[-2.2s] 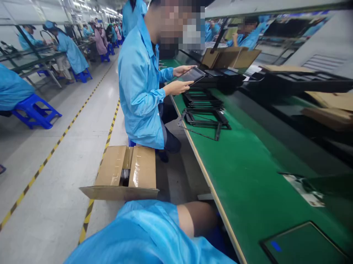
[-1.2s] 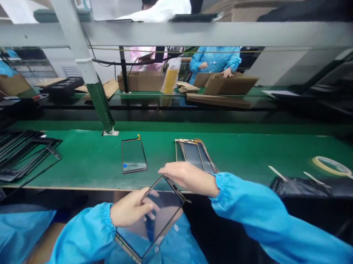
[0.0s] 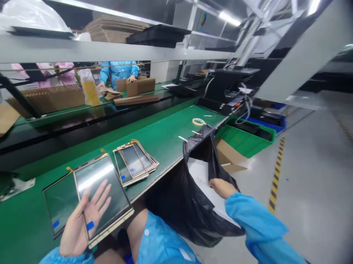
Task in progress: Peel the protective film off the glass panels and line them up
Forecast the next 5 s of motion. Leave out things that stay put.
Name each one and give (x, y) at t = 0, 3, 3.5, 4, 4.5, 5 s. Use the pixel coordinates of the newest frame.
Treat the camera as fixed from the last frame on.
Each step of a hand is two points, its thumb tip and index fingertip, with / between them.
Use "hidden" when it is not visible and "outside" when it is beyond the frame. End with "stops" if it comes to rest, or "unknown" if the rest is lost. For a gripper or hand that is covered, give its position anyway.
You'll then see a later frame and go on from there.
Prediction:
black-bordered glass panel: (103, 198) outside stops
black-bordered glass panel: (129, 164) (129, 164) (129, 164) (129, 164) (131, 186) (100, 263)

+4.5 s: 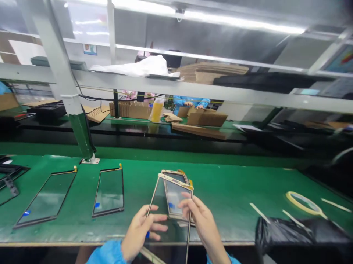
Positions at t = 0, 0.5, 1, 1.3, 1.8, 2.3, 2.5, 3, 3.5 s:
black-bordered glass panel: (168, 220) outside outside outside (111, 240) (125, 205) (117, 212) (116, 216) (138, 243)
thin beige film strip: hidden hidden hidden hidden outside (126, 248) (124, 261) outside outside
left hand: (156, 212)/(158, 210) (107, 262)/(117, 253) outside outside (110, 222)/(116, 208) (114, 204)/(119, 189) (108, 216)/(113, 198) (113, 246)/(115, 220) (117, 227)/(134, 218)
right hand: (187, 199)/(182, 196) (150, 207)/(150, 234) (134, 228)/(127, 224) (131, 235)/(135, 241) unknown

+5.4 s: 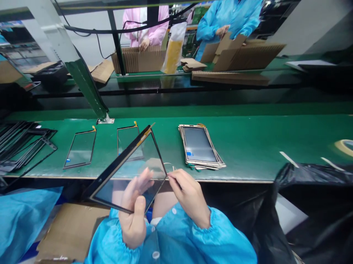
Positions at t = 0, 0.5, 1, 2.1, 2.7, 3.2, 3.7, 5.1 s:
black-bordered glass panel: (130, 175) (134, 183) hidden (114, 178) (113, 154) (81, 150) (72, 151) (72, 151)
black-bordered glass panel: (199, 144) (199, 144) (199, 144) (199, 144) (199, 144) (199, 144) (199, 144) (180, 184)
left hand: (140, 194)/(136, 178) (144, 203)/(136, 186) unknown

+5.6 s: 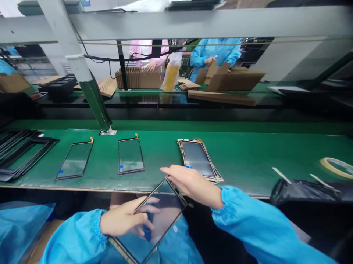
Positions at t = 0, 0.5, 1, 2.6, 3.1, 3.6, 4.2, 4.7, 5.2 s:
black-bordered glass panel: (149, 222) (154, 225) (145, 193) (161, 193) (165, 173) (150, 172) (163, 172) (154, 185) (86, 161)
thin beige film strip: hidden hidden (133, 224) (151, 222) (166, 208) (169, 204) (172, 198) hidden hidden
left hand: (151, 216)/(158, 199) (150, 209)/(159, 199) (145, 182)/(144, 169) (160, 183)/(164, 176) (157, 171)/(160, 161) (149, 184)/(149, 169) (150, 173)/(159, 165) (146, 180)/(149, 172) (86, 161)/(82, 154)
right hand: (171, 178)/(164, 175) (178, 180)/(176, 182) outside unknown

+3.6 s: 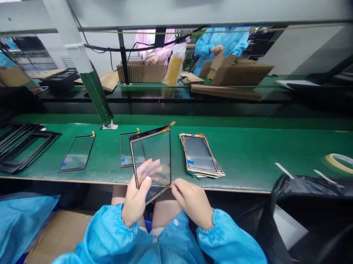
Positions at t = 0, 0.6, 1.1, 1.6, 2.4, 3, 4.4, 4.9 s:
black-bordered glass panel: (152, 164) (164, 164) (156, 177) (88, 154) (91, 153) stops
black-bordered glass panel: (199, 153) (199, 153) (199, 153) (199, 153) (199, 154) (203, 151) (154, 225) (148, 181)
left hand: (150, 176)/(151, 161) (152, 165)/(161, 158) (147, 172)/(150, 164) (88, 154)/(84, 148) (195, 164)/(193, 156) (207, 144)/(204, 143) (152, 210)/(160, 201) (145, 172)/(149, 164)
right hand: (175, 182)/(174, 190) (186, 185)/(190, 197) unknown

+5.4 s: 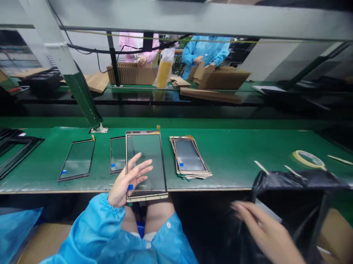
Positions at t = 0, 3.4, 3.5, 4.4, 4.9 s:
black-bordered glass panel: (146, 165) (79, 160) stops
black-bordered glass panel: (188, 155) (188, 157) (187, 157) (168, 191) (142, 215)
right hand: (220, 202)/(215, 200) (204, 164)/(203, 163) (204, 164)/(202, 162) (194, 186)/(181, 198) (170, 180)/(171, 191)

